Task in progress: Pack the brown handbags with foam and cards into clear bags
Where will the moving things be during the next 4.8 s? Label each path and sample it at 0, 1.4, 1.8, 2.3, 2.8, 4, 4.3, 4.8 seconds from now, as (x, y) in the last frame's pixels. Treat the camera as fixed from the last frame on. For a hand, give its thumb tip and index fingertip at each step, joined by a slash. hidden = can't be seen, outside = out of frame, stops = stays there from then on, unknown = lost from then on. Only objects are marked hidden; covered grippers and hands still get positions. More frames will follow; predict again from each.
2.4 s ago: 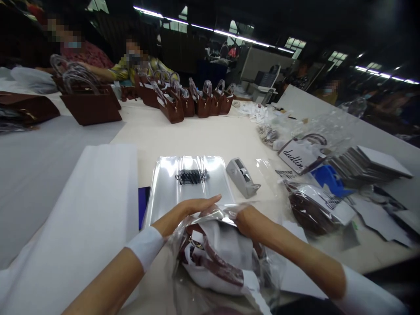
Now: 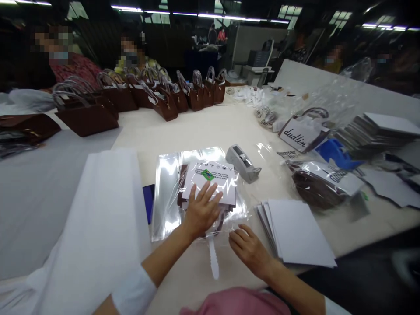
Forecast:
left hand: (217, 207)/(221, 195) (216, 228)/(221, 216) (211, 215)/(215, 214) (217, 216)/(218, 213) (227, 236)/(227, 232) (212, 208)/(215, 216) stops
right hand: (233, 242)/(229, 244) (228, 206)/(224, 207) (226, 208)/(225, 210) (224, 204)/(222, 203) (249, 232)/(239, 229) (228, 204)/(220, 200) (255, 168)/(253, 167) (258, 164)/(262, 168)

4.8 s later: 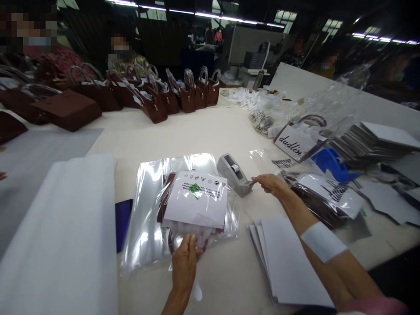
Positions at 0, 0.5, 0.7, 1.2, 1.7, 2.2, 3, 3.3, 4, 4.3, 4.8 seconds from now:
brown handbag with foam and cards in clear bag: (194, 203) (193, 208) (193, 208) (188, 211) (191, 203) (193, 206) (185, 217) (179, 221) (168, 224) (170, 225) (174, 220)
strip of clear tape: (251, 182) (252, 192) (237, 206) (198, 219) (204, 215) hidden hidden hidden hidden hidden hidden
left hand: (195, 238)/(198, 247) (192, 239)/(195, 250) (191, 241)/(195, 250) (191, 242)/(196, 250) (194, 236)/(199, 244) (194, 236)/(200, 242) (136, 250)/(141, 257) (120, 264)/(124, 272) (118, 293)/(130, 301) (111, 294)/(112, 266) (140, 275)/(145, 284)
right hand: (251, 179)/(255, 184) (252, 194)/(257, 197) (239, 208)/(244, 210) (201, 221)/(208, 218) (208, 210)/(207, 189) (212, 218)/(216, 205) (169, 238)/(161, 231) (155, 260)/(143, 247) (141, 299)/(136, 264) (157, 281)/(134, 273) (174, 251)/(168, 234)

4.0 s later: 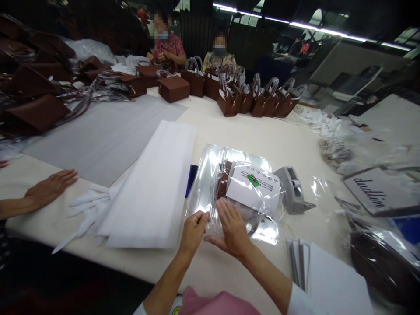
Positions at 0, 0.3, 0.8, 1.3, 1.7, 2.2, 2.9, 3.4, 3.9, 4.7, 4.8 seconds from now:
brown handbag with foam and cards in clear bag: (249, 190) (250, 192) (254, 190) (253, 187) (254, 185) (256, 185) (255, 183) (255, 182) (253, 182) stops
strip of clear tape: hidden hidden hidden hidden hidden hidden hidden (311, 195) (311, 206) (248, 181) (248, 181)
left hand: (209, 213)/(210, 224) (201, 212)/(208, 195) (223, 212)/(223, 219) (243, 197)/(234, 198) (244, 195)/(235, 194) (243, 185)/(240, 189) (250, 184)/(242, 186) (249, 184)/(242, 185) (248, 185)/(240, 186) stops
right hand: (214, 228)/(217, 204) (224, 224)/(213, 209) (247, 211)/(245, 197) (253, 203)/(245, 195) (251, 196)/(250, 196) (254, 191)/(254, 194) (295, 182)/(290, 181) (313, 189)/(311, 192) (316, 207)/(322, 213) (254, 188)/(256, 189) (252, 187)/(253, 186)

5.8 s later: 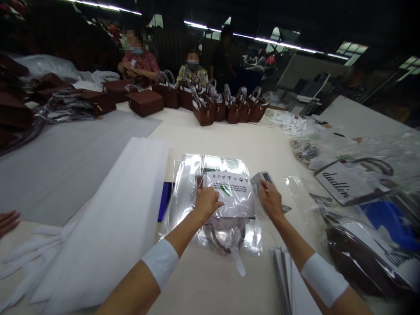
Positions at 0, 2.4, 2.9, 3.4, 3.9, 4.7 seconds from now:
brown handbag with foam and cards in clear bag: (226, 197) hidden (273, 305) outside outside outside

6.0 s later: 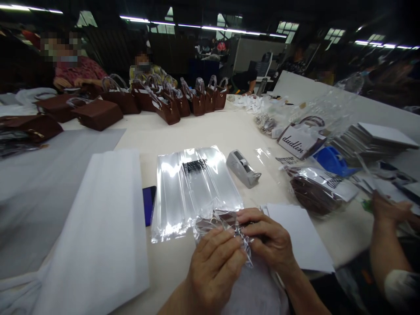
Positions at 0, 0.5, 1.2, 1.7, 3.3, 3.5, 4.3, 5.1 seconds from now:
brown handbag with foam and cards in clear bag: (246, 271) (242, 268) (240, 269) (244, 270) (243, 249) (245, 246) (239, 256) (236, 271)
strip of clear tape: hidden hidden hidden hidden (257, 170) (257, 176) (249, 234) (239, 246)
left hand: (240, 264)/(249, 259) (234, 247)/(229, 226) (231, 246)/(229, 231) (228, 247)/(230, 236) (250, 269)/(252, 268) (249, 267)/(252, 266) (236, 267)/(246, 262) (233, 275)/(243, 264)
right hand: (250, 237)/(244, 236) (247, 240)/(246, 231) (247, 260)/(246, 228) (251, 249)/(244, 246) (258, 160)/(257, 161) unknown

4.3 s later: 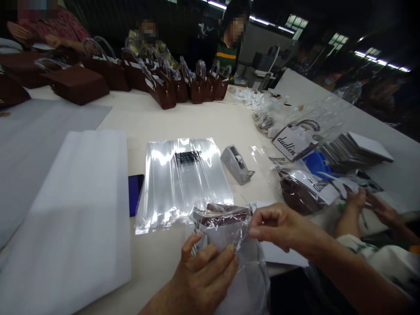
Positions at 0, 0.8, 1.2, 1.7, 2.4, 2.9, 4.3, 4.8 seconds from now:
brown handbag with foam and cards in clear bag: (231, 258) (227, 273) (230, 269) (232, 269) (230, 271) (227, 272) (218, 284) (231, 269)
strip of clear tape: (244, 236) (231, 246) (238, 242) (238, 241) (238, 243) hidden hidden hidden
left hand: (227, 269)/(238, 265) (223, 277)/(234, 266) (225, 274)/(233, 265) (226, 272)/(234, 264) (225, 274)/(233, 266) (222, 273)/(231, 266) (200, 238)/(183, 202) (220, 212)/(221, 195)
right hand: (251, 228)/(256, 232) (236, 255)/(234, 245) (245, 248)/(250, 246) (247, 250)/(249, 250) (246, 251)/(251, 251) (260, 243)/(261, 243) unknown

